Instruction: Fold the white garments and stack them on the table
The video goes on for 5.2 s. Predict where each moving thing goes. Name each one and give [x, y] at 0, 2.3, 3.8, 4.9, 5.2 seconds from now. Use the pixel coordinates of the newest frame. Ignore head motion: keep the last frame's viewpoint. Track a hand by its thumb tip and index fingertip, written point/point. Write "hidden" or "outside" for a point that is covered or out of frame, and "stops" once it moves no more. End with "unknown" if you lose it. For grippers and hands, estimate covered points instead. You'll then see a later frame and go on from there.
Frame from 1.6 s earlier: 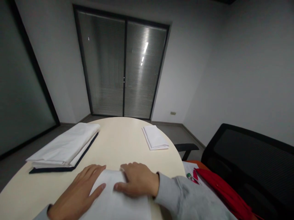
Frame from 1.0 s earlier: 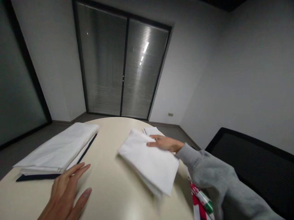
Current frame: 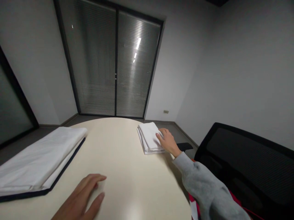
small folded white garment: [151, 136] [143, 138] [154, 140] stops
white collared shirt: [41, 156] [41, 156] [117, 196] [110, 189] [111, 179]
left hand: [108, 182]/[111, 170] [155, 152]/[151, 144] outside/[115, 209] unknown
right hand: [158, 133]/[159, 130] [143, 125]/[145, 123] [148, 176]/[145, 172] outside/[128, 213] outside/[128, 217]

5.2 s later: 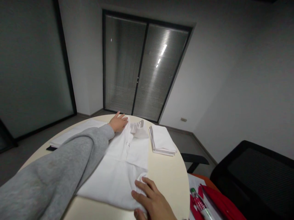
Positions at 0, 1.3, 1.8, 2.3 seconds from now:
white collared shirt: [122, 163] [124, 169] [115, 190] [121, 161]
left hand: [126, 127]/[129, 124] [108, 182]/[122, 162] outside [118, 196]/[130, 179]
right hand: [137, 215]/[130, 194] [142, 192]/[134, 188] unknown

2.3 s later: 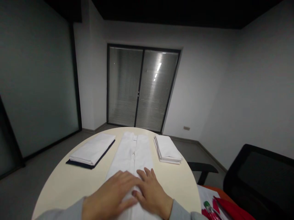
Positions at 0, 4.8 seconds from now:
white collared shirt: [132, 170] [130, 164]
left hand: [135, 199]/[143, 184] [109, 128]/[113, 123]

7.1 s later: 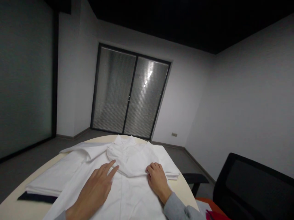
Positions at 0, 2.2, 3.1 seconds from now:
left hand: [107, 180]/[119, 167] [92, 130]/[88, 125] [96, 172]/[110, 159]
right hand: [151, 173]/[147, 171] [162, 164]/[159, 161] [134, 162]/[138, 150]

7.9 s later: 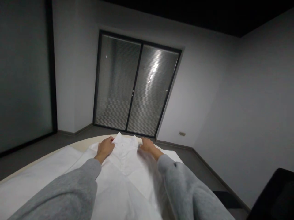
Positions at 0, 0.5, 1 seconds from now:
white collared shirt: [126, 186] [126, 190] [125, 193]

